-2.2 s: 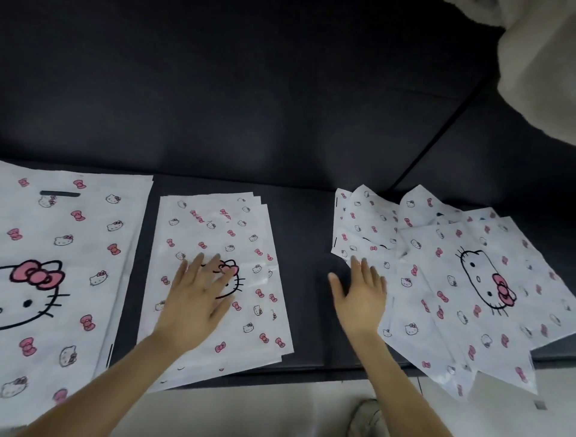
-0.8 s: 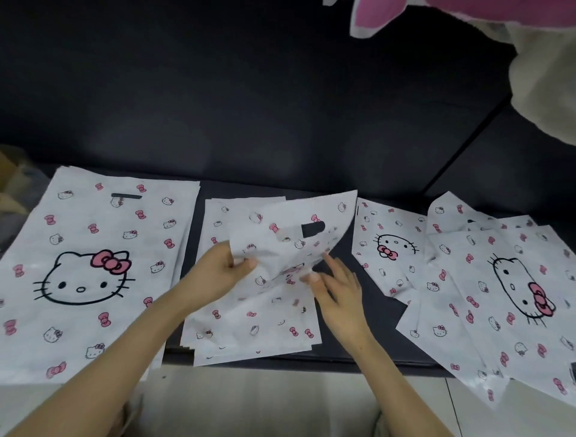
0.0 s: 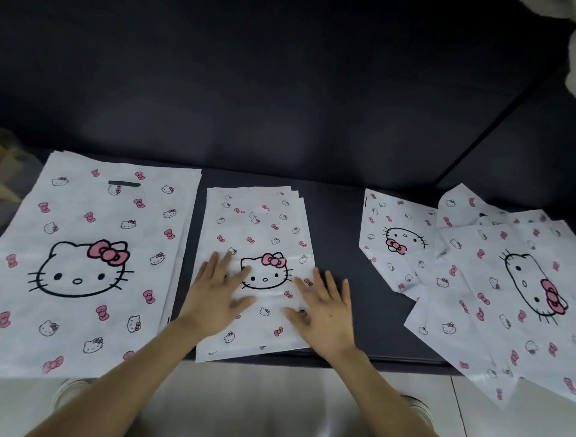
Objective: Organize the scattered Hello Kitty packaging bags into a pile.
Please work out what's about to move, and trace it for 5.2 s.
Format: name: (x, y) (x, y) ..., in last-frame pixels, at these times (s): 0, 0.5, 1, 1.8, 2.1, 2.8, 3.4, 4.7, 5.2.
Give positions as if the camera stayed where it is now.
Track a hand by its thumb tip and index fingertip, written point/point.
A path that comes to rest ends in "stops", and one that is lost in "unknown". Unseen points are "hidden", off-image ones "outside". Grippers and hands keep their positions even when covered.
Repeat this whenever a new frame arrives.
small Hello Kitty bag: (399, 241) (407, 239) (324, 297) (256, 274) (255, 273) (257, 265) stops
large Hello Kitty bag: (445, 311) (445, 311) (445, 311) (445, 311) (445, 311) (439, 305) (363, 287) (128, 281) (99, 280)
left hand: (253, 291)/(240, 284) (273, 280)/(260, 270) (324, 319)/(310, 259) (232, 263)/(225, 253) (215, 256)/(209, 238) (272, 306)/(260, 293) (332, 278)/(325, 296) outside outside
right hand: (288, 307)/(300, 289) (390, 278)/(393, 284) (322, 268)/(304, 273) (303, 215)/(310, 236) (301, 260)/(320, 236) (421, 332)/(413, 334) (359, 302)/(354, 296) (175, 286)/(199, 260) (130, 287)/(153, 266)

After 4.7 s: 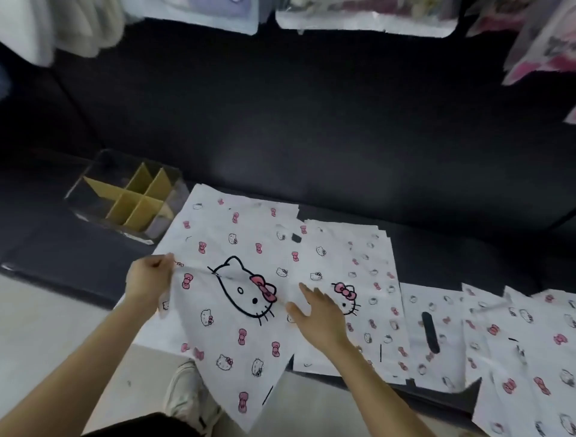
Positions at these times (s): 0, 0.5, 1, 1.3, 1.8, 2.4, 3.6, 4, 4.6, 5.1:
large Hello Kitty bag: (241, 290) (213, 286) (216, 266) (216, 266) (216, 266) (216, 266) (216, 266) (216, 266) (216, 266) hidden
large Hello Kitty bag: (544, 360) (544, 360) (544, 360) (544, 360) outside outside (375, 340) (360, 320) (256, 282) (217, 277)
left hand: (171, 254)/(172, 269) (130, 274)/(131, 286) (232, 298)/(222, 269) (256, 299)/(243, 267) (338, 318)/(319, 288) (371, 321)/(360, 302) (355, 301)/(339, 306) (298, 272)/(305, 278) (238, 334)/(231, 329) (194, 347)/(183, 341)
right hand: (285, 300)/(300, 281) (246, 295)/(258, 281) (270, 273)/(279, 263) (415, 321)/(431, 315) (536, 399)/(562, 400) (505, 361)/(510, 373) (451, 362)/(495, 353) (463, 345)/(483, 332) (307, 301)/(334, 300) (266, 292)/(268, 259)

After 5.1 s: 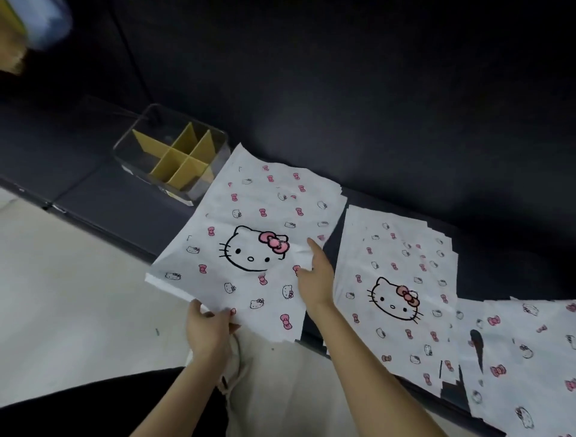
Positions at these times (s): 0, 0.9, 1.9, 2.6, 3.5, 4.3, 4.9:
large Hello Kitty bag: (536, 365) outside (436, 356) (292, 269) (254, 239) stops
small Hello Kitty bag: (470, 342) (470, 342) (470, 342) (470, 342) (470, 342) (529, 372) (574, 431)
left hand: (228, 313)/(218, 306) (292, 287)/(284, 258) (358, 310)/(364, 290) (242, 217)/(249, 198) (257, 258)/(249, 230) (382, 344)/(370, 326) (568, 378)/(562, 310)
right hand: (305, 272)/(310, 239) (506, 381)/(540, 385) (479, 351)/(517, 342) (360, 305)/(365, 279) (328, 285)/(331, 286) (561, 419)/(557, 435) (563, 352)/outside

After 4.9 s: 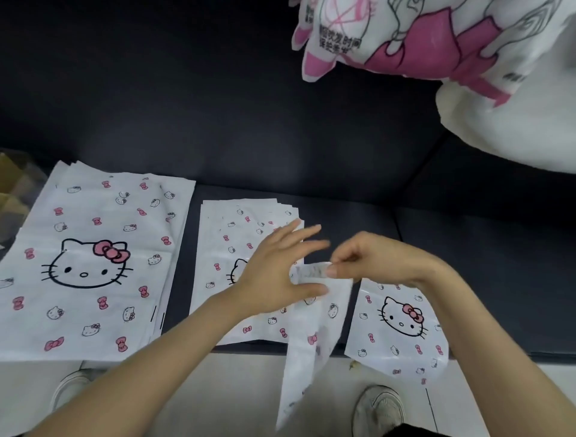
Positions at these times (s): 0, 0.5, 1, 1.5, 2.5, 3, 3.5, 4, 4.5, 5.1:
small Hello Kitty bag: (313, 324) (239, 307) (248, 281) (252, 328) stops
small Hello Kitty bag: (402, 318) (402, 318) (402, 318) (402, 318) (377, 303) (269, 266) (258, 271) (258, 292) stops
left hand: (330, 288)/(329, 240) (246, 257)/(247, 271) (215, 266)/(214, 262) (249, 301)/(245, 272) (239, 311)/(242, 277) (207, 273)/(208, 264) (228, 282)/(222, 283) (221, 364)/(229, 325) (217, 311)/(227, 300) (223, 276)/(215, 289)
right hand: (321, 271)/(348, 283) (305, 251)/(297, 248) (271, 287)/(270, 272) (301, 279)/(314, 264) (351, 289)/(348, 301) (247, 250)/(248, 263) (272, 291)/(290, 276) (272, 335)/(277, 323) (285, 294)/(311, 298) (299, 278)/(312, 289)

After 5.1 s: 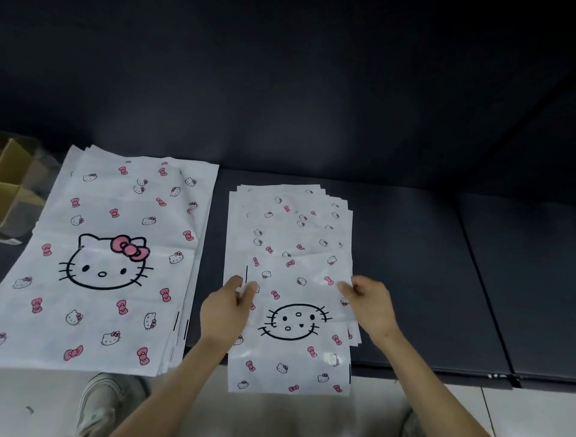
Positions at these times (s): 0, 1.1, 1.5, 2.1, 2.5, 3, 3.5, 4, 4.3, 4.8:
small Hello Kitty bag: (294, 302) (294, 271) (295, 273) (296, 274) (299, 269) (296, 280) (312, 262) (303, 305) (304, 303) (309, 295)
left hand: (251, 279)/(242, 296) (283, 284)/(277, 263) (286, 292)/(277, 263) (293, 296)/(274, 264) (293, 287)/(286, 263) (287, 302)/(297, 303) (273, 257)/(265, 272) (274, 291)/(278, 288) (274, 296)/(278, 292) (267, 289)/(281, 282)
right hand: (340, 283)/(358, 299) (340, 263)/(351, 276) (342, 260)/(344, 276) (345, 285)/(354, 274) (345, 293)/(339, 301) (337, 320)/(333, 312) (365, 269)/(347, 260) (326, 296)/(323, 299) (328, 297)/(324, 298) (352, 297)/(329, 280)

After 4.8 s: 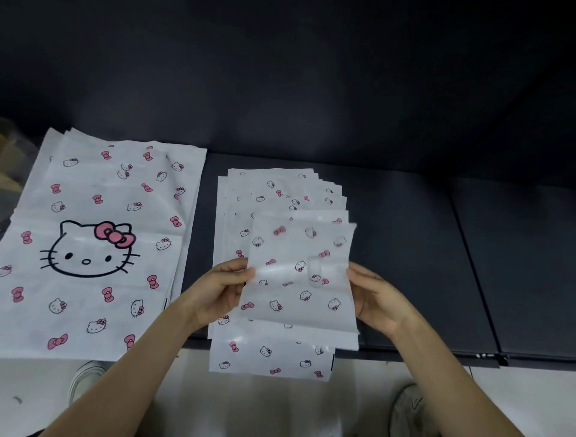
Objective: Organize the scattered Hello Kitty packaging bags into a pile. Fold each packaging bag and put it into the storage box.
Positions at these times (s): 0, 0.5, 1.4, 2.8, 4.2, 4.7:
small Hello Kitty bag: (299, 278) (297, 293) (290, 270) (177, 227) (420, 320) (322, 303)
clear storage box with yellow dividers: (13, 167) (13, 167) (13, 167) outside (290, 233) (281, 222)
left hand: (257, 273)/(271, 266) (257, 258)/(267, 276) (252, 262)/(252, 279) outside (352, 259)/(346, 256) (307, 281)/(309, 278)
right hand: (342, 279)/(320, 264) (342, 280)/(336, 276) (316, 258)/(312, 253) (194, 216)/(199, 210) (450, 306)/(438, 297) (356, 287)/(344, 283)

